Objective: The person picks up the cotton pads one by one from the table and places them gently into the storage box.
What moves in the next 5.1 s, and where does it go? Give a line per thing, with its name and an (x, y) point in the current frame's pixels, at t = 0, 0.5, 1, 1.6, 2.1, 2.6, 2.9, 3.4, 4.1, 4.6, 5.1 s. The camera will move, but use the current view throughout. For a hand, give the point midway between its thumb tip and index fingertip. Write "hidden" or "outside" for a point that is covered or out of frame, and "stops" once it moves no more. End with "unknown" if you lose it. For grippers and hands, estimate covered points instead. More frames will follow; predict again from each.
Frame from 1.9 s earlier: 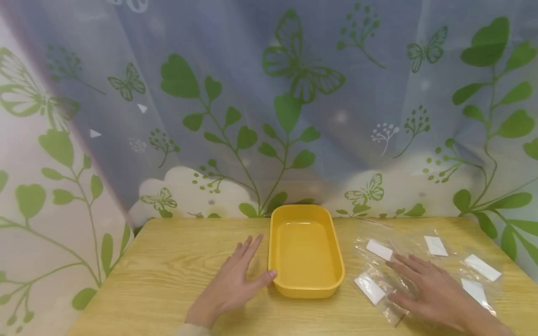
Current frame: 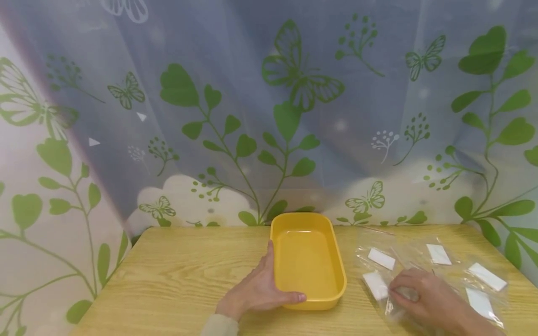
cotton pad in clear zip bag: (382, 292) (378, 277) (366, 266) (343, 256) (324, 254) (310, 256) (308, 257) (307, 264) (311, 274) stops
right hand: (381, 288) (378, 273) (368, 262) (345, 252) (325, 249) (313, 250) (311, 251) (309, 251) (326, 241) (344, 239) (357, 240)

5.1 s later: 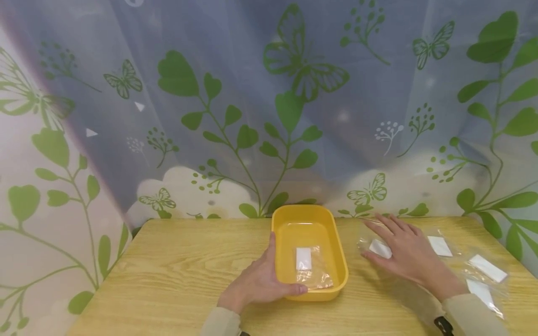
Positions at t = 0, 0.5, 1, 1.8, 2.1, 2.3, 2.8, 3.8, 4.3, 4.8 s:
cotton pad in clear zip bag: (379, 247) (379, 247) (379, 247) (380, 246) (380, 245) (380, 245) (378, 244) (366, 246) (359, 243) (343, 239)
right hand: (359, 233) (368, 232) (367, 235) (371, 242) (372, 241) (372, 240) (372, 239) (364, 242) (358, 240) (343, 236)

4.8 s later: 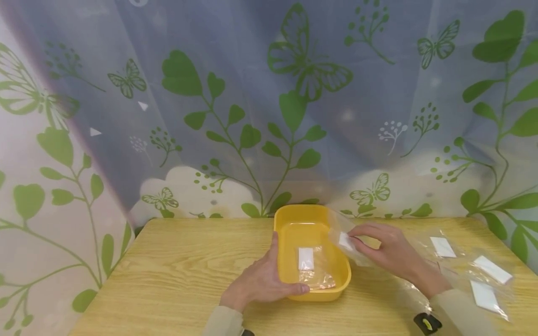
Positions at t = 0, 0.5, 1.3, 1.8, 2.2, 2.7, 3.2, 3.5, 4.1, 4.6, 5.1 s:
cotton pad in clear zip bag: (346, 239) (327, 239) (312, 243) (311, 244) (310, 246) (312, 255) stops
right hand: (346, 237) (326, 236) (314, 241) (313, 240) (312, 241) (312, 234) (322, 236) (330, 236) (346, 240) (357, 244) (370, 247)

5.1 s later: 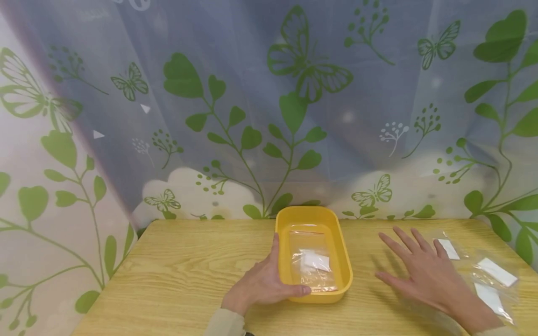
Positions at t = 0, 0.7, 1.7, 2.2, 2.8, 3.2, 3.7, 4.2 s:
cotton pad in clear zip bag: (428, 280) (428, 280) (428, 280) (426, 281) (424, 279) (419, 279) (412, 277) (404, 274)
right hand: (371, 249) (394, 255) (414, 277) (414, 279) (414, 279) (408, 277) (401, 268) (394, 264)

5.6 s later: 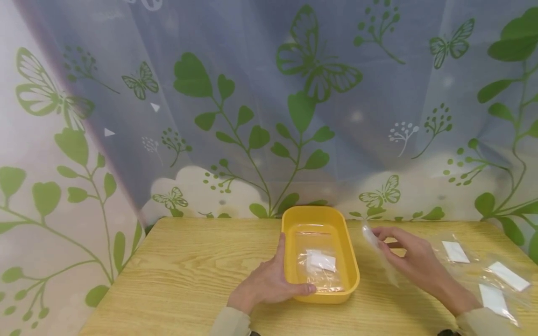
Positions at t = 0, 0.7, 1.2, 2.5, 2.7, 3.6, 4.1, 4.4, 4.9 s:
cotton pad in clear zip bag: (377, 247) (350, 229) (330, 227) (320, 247) (319, 254) stops
right hand: (374, 242) (351, 228) (333, 227) (321, 237) (320, 236) (340, 234) (353, 238) (369, 236) (393, 232)

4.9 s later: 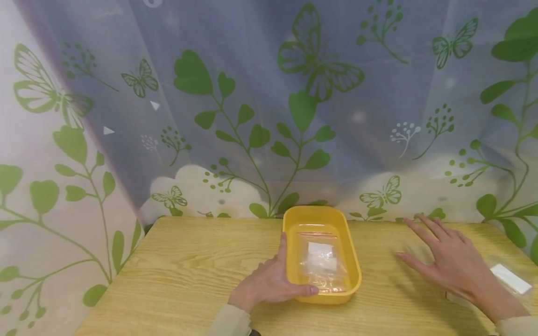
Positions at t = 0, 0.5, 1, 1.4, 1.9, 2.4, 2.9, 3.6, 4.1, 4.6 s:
cotton pad in clear zip bag: (450, 254) (450, 254) (450, 254) (450, 254) (430, 259) (423, 260) (422, 260) (419, 263) (418, 258) (417, 258)
right hand: (393, 233) (410, 239) (423, 242) (428, 247) (417, 255) (410, 260) stops

